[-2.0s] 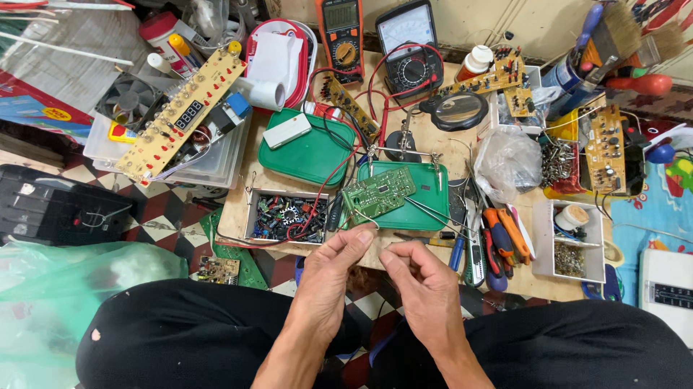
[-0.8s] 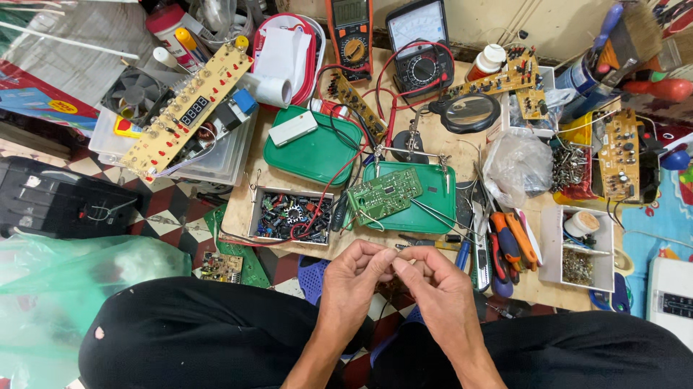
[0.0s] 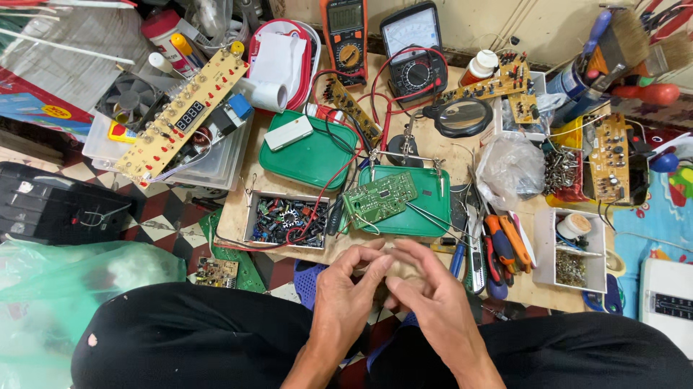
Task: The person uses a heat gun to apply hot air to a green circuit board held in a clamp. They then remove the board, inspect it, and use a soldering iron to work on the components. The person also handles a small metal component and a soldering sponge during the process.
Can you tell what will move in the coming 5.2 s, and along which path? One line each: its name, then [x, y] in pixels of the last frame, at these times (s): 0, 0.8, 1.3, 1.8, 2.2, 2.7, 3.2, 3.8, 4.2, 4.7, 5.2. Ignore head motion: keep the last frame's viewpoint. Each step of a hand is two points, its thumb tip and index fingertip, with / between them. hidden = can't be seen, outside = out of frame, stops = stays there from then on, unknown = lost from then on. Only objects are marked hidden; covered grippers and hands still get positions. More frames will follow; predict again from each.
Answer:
green circuit board: [380, 199] [380, 199] [381, 196] [376, 228] [377, 234] stops
tangle of thin copper wire: [388, 292] [375, 285] [373, 279] [371, 286] [365, 284] stops
left hand: [387, 262]/[390, 265] [335, 217]/[338, 219] [367, 204]/[356, 210] [329, 216]/[336, 235] [334, 221]/[340, 238] [335, 224]/[345, 236] stops
right hand: [390, 277]/[391, 242] [433, 236]/[433, 232] [439, 230]/[438, 227] [431, 245]/[429, 248] [416, 248]/[416, 249] [416, 247]/[413, 249] [414, 247]/[411, 249] stops

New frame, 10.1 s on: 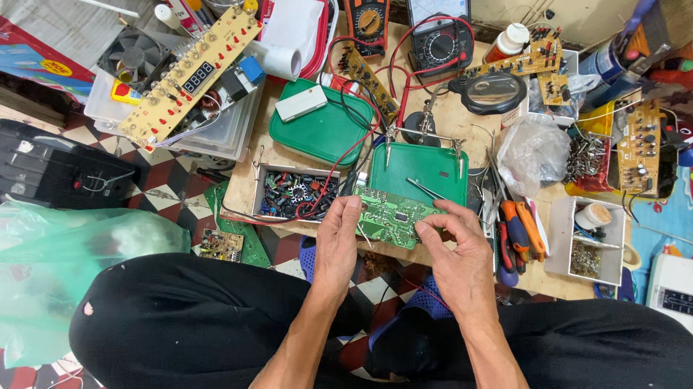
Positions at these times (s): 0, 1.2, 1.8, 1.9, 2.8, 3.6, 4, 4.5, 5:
green circuit board: [398, 218] [399, 219] [399, 219] [398, 220] [399, 219] [406, 227] [406, 227] [396, 222] [382, 212]
tangle of thin copper wire: [378, 265] [378, 264] [378, 264] [385, 268] [385, 268] [385, 268] [385, 268] [385, 268] [396, 272]
left hand: [355, 201]/[366, 211] [357, 202]/[368, 213] [358, 203]/[368, 212] [357, 203]/[368, 214] [389, 233]/[387, 214] [388, 226]/[387, 231] [392, 226]/[383, 233] [347, 207]/[349, 213] [346, 181]/[360, 184]
right hand: [421, 226]/[421, 226] [422, 228]/[423, 228] [416, 227]/[420, 227] [421, 223]/[428, 213] [438, 219]/[431, 209] [435, 221]/[428, 212] [433, 218]/[426, 209] [436, 220]/[432, 213] [424, 229]/[416, 217]

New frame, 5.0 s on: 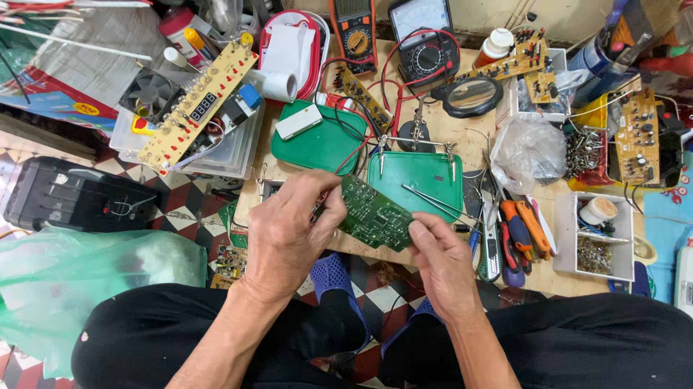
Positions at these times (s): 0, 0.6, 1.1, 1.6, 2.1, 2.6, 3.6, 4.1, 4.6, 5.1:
green circuit board: [371, 214] [360, 204] [359, 202] [385, 181] [396, 181] [394, 187] [398, 192] [397, 195] [391, 200] [390, 203]
tangle of thin copper wire: [387, 270] [369, 272] [376, 279] [441, 239] [444, 254] stops
left hand: [329, 186]/[339, 187] [339, 172]/[344, 166] [329, 165]/[325, 164] [337, 149]/[335, 149] [351, 161]/[349, 161] [319, 174]/[317, 174] [323, 169]/[321, 170] [297, 169]/[307, 165] [385, 199]/[384, 204] [383, 209]/[379, 217]
right hand: [418, 230]/[410, 219] [394, 220]/[385, 214] [401, 240]/[391, 240] [442, 188]/[440, 177] [432, 178]/[423, 183] [431, 182]/[420, 183] [433, 187]/[423, 187] [435, 191]/[425, 190] [429, 191]/[421, 201] [429, 194]/[419, 193]

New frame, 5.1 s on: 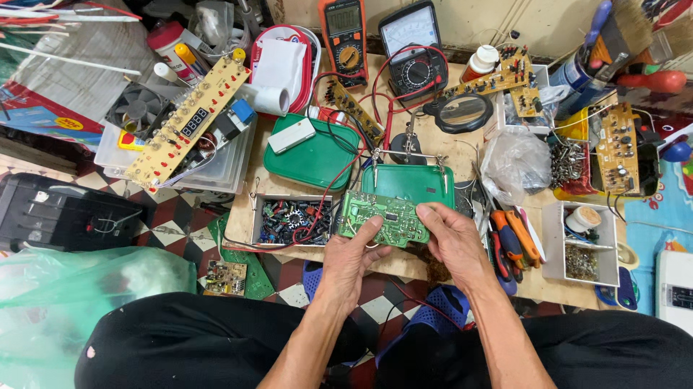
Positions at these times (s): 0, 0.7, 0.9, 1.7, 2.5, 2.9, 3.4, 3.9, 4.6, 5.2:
green circuit board: [384, 219] [368, 199] [367, 202] [397, 217] [407, 229] [387, 243] [375, 221] [387, 224] [386, 143] [394, 186]
tangle of thin copper wire: [437, 269] hidden hidden hidden hidden hidden [425, 272] [414, 259] hidden hidden
left hand: [377, 225]/[373, 233] [370, 199]/[361, 214] [368, 200]/[354, 218] [385, 228]/[389, 236] [390, 245]/[392, 255] [373, 244]/[366, 244] [374, 225]/[367, 222] [381, 230]/[382, 238] [378, 146]/[375, 159] [397, 187]/[385, 199]
right hand: [423, 210]/[413, 208] [407, 239]/[400, 247] [414, 234]/[407, 244] [417, 224]/[417, 231] [426, 221]/[421, 224] [428, 222]/[424, 233] [427, 233]/[420, 227] [418, 244]/[410, 235] [404, 168]/[401, 159] [414, 218]/[412, 204]

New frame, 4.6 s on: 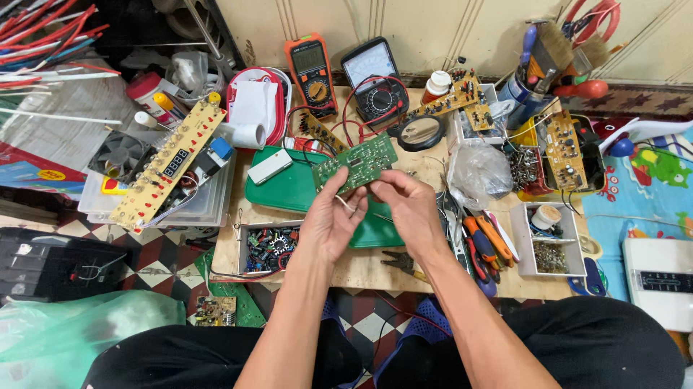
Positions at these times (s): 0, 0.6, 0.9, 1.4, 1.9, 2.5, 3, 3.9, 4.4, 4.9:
green circuit board: [355, 165] [370, 204] [371, 206] [348, 191] [310, 195] [318, 199] [344, 222] [338, 215] [338, 223] [393, 229]
left hand: [348, 169]/[347, 180] [371, 204]/[363, 217] [372, 209]/[364, 220] [345, 199]/[347, 204] [306, 204]/[310, 207] [314, 202]/[316, 216] [345, 221]/[336, 236] [334, 219]/[332, 227] [330, 226]/[329, 222] [388, 230]/[363, 238]
right hand: [374, 186]/[370, 178] [392, 232]/[389, 219] [391, 232]/[390, 220] [373, 210]/[371, 200] [343, 209]/[330, 201] [345, 220]/[341, 203] [371, 241]/[367, 221] [388, 203]/[376, 195] [360, 245]/[371, 261] [409, 251]/[401, 261]

